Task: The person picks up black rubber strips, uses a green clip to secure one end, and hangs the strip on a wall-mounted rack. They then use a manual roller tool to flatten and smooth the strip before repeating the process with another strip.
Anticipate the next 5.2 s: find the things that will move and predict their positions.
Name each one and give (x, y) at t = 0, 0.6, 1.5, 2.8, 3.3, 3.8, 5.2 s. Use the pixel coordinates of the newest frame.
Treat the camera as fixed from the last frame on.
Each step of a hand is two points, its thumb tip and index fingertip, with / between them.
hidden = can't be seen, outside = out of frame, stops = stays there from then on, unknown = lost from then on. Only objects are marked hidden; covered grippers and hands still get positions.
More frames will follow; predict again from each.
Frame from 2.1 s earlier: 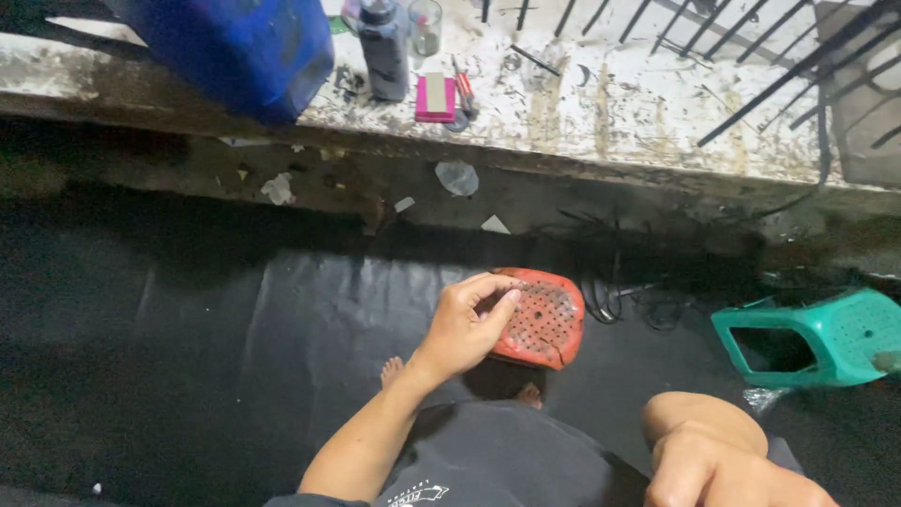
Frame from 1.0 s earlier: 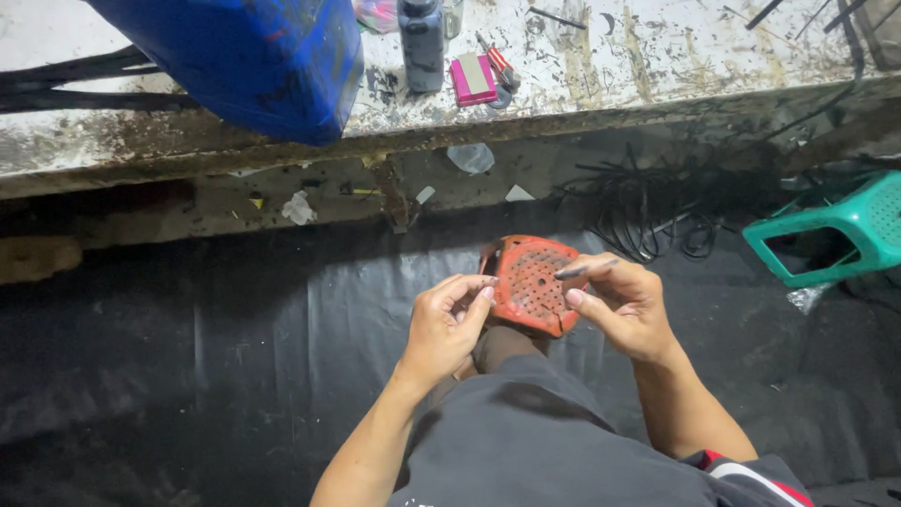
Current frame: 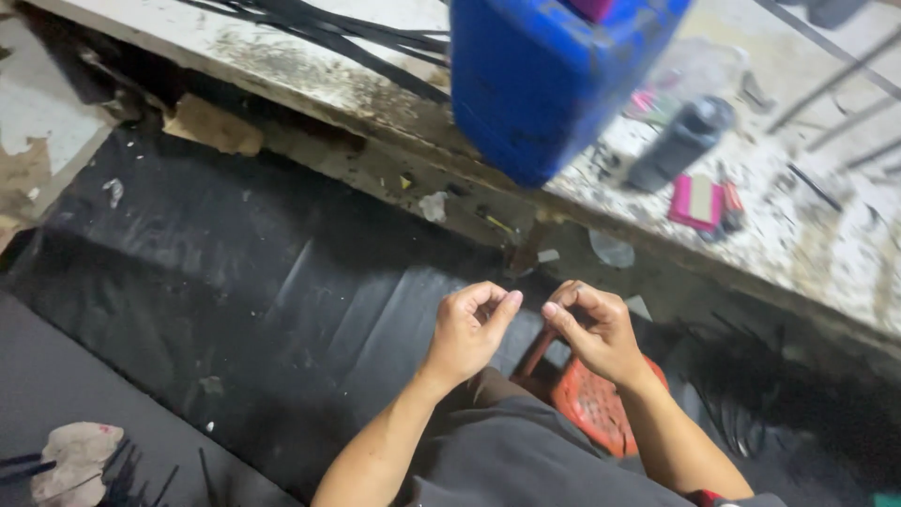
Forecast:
long black rubber strip: hidden hidden (320, 38) outside outside outside outside
left hand: (516, 296)/(513, 314) (358, 128)/(364, 123) (294, 55)/(304, 47) outside outside outside outside
right hand: (543, 307)/(551, 324) (403, 120)/(408, 124) (373, 62)/(377, 51) outside outside outside outside

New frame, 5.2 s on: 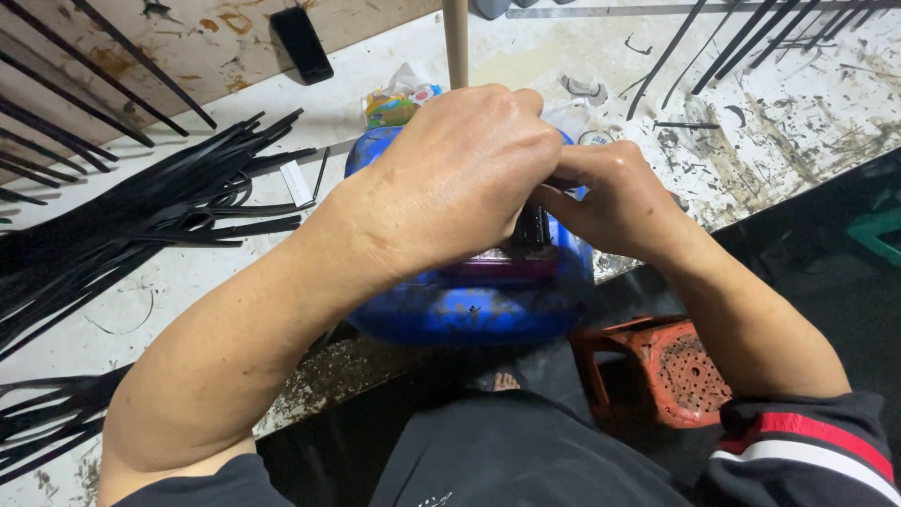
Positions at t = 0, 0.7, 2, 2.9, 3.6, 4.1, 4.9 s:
long black rubber strip: (555, 184) (501, 201) (364, 214) (363, 227) (362, 232) (521, 205) (538, 205)
left hand: (501, 177)/(513, 179) (479, 202)/(458, 198) (505, 206)/(505, 212) (501, 210)/(500, 218) (502, 207)/(503, 215) stops
right hand: (528, 187)/(537, 192) (523, 201)/(525, 202) (534, 204)/(547, 206) (586, 207)/(594, 215) (536, 203)/(547, 210) (539, 210)/(549, 207) (575, 223)/(578, 211)

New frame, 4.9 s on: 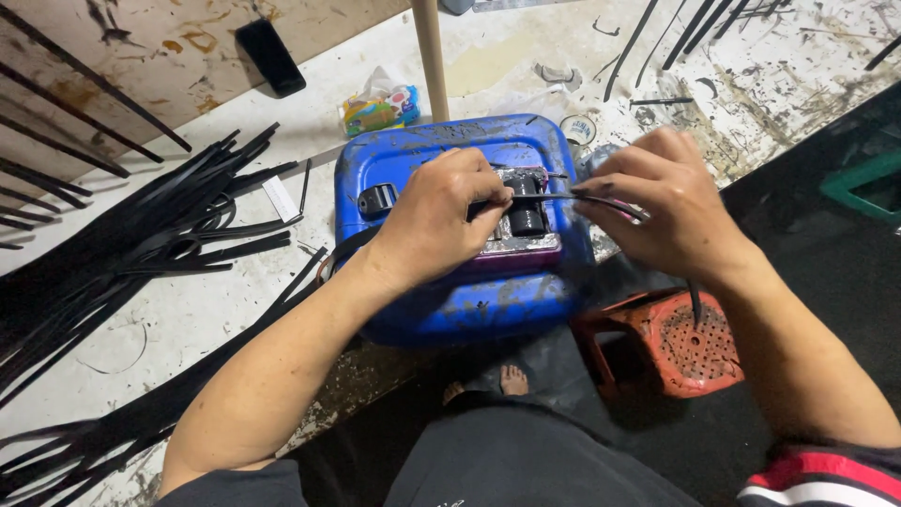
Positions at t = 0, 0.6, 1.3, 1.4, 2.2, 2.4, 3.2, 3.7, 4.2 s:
right hand: (573, 210)/(575, 198) (544, 197)/(559, 203) (579, 206)/(602, 209) (593, 212)/(608, 208) (574, 215)/(593, 208) (578, 217)/(595, 206) (586, 213)/(609, 211) (592, 203)/(621, 209) (599, 209)/(629, 213)

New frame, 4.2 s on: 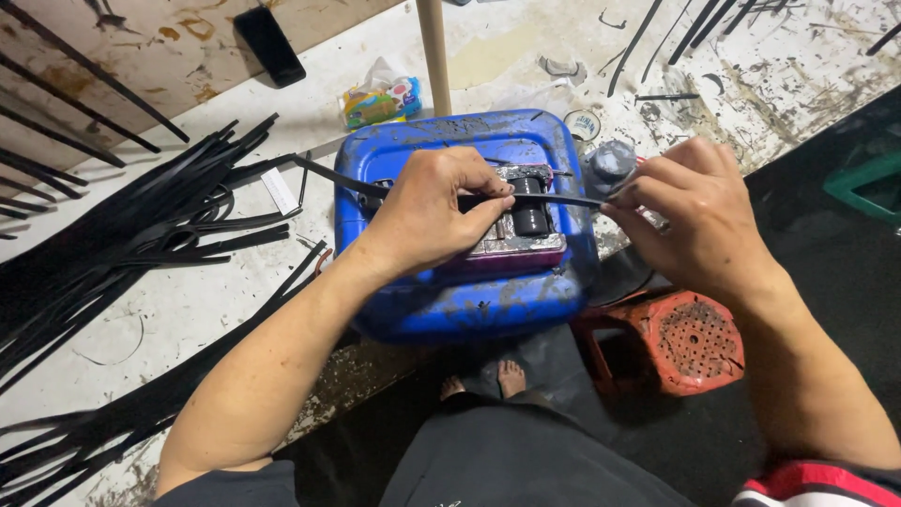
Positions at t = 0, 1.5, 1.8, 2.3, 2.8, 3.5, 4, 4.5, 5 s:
long black rubber strip: (549, 199) (553, 192) (520, 193) (530, 195) (534, 197) (580, 197) (598, 190) (592, 175) (589, 176)
left hand: (509, 198)/(502, 208) (507, 195)/(505, 201) (506, 198)/(508, 201) (503, 200)/(510, 202) (509, 201)/(511, 200) (506, 181)/(520, 192) (522, 174)/(534, 186) (532, 178)/(527, 184) (541, 180)/(553, 179)
right hand: (603, 207)/(633, 211) (600, 195)/(626, 191) (524, 188)/(545, 186) (546, 186)/(558, 192) (548, 197)/(568, 193) (605, 197)/(636, 197) (627, 184)/(665, 193) (619, 155)/(673, 182) (637, 169)/(666, 191)

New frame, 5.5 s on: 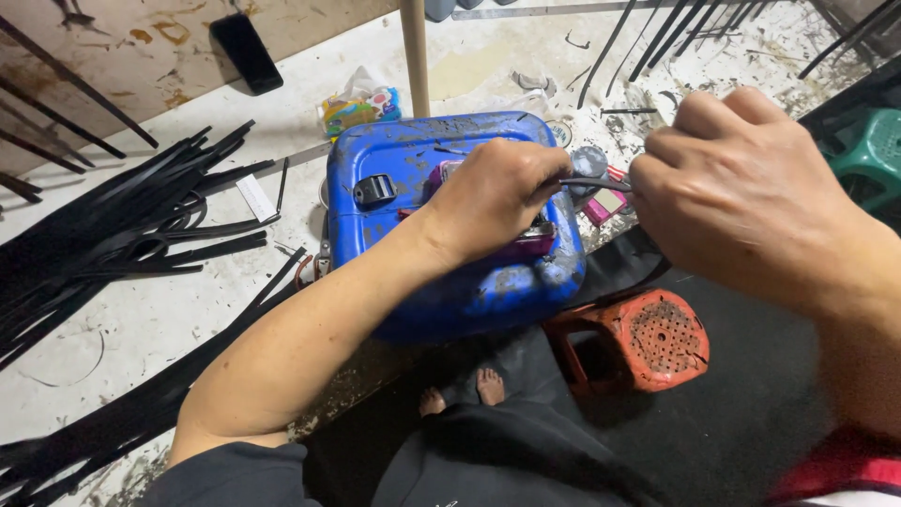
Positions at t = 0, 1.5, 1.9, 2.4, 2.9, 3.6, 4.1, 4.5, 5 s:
long black rubber strip: (605, 183) (666, 368) (633, 431) (629, 464) (612, 480) (614, 481) (626, 499) (628, 482) (647, 472)
left hand: (550, 182)/(545, 189) (700, 409)/(704, 415) (621, 485)/(626, 484) (671, 492)/(659, 476) outside/(618, 499) (647, 493)/(641, 485) (658, 501)/(652, 497) (626, 502)/(626, 503) (612, 502)/(614, 503)
right hand: (638, 179)/(678, 202) (690, 340)/(684, 363) (674, 381)/(671, 387) (668, 424)/(660, 426) (676, 433)/(667, 428) (681, 427)/(680, 428) (710, 425)/(696, 430) (713, 424)/(705, 430) (737, 419)/(732, 421)

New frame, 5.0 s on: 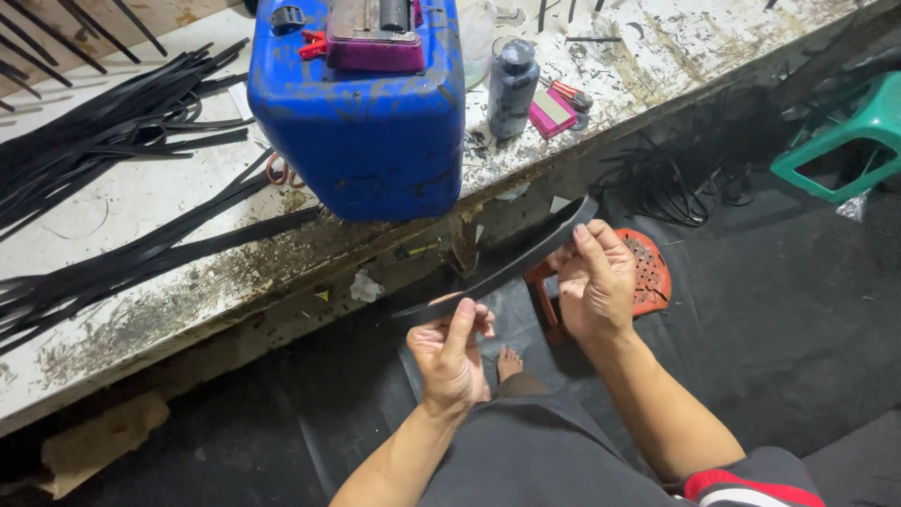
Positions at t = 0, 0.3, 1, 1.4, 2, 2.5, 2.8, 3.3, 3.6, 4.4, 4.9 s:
long black rubber strip: (500, 277) (507, 271) (594, 214) (644, 177) (666, 131) (639, 104) (649, 105) (621, 93) (602, 109) (593, 67) (595, 56)
left hand: (470, 304)/(472, 306) (491, 294)/(493, 297) (571, 241)/(577, 251) (601, 217)/(608, 233) (568, 238)/(571, 247) (532, 242)/(541, 254) (645, 132)/(632, 134) (661, 54)/(655, 59) (631, 79)/(628, 81) (597, 75)/(595, 84) (593, 61)/(597, 69)
right hand: (578, 229)/(574, 232) (572, 237)/(569, 239) (641, 189)/(651, 195) (688, 149)/(699, 153) (750, 60)/(755, 66) (703, 56)/(706, 61) (647, 99)/(654, 104) (595, 156)/(605, 150) (610, 120)/(618, 124) (481, 21)/(486, 8) (461, 69)/(449, 75)

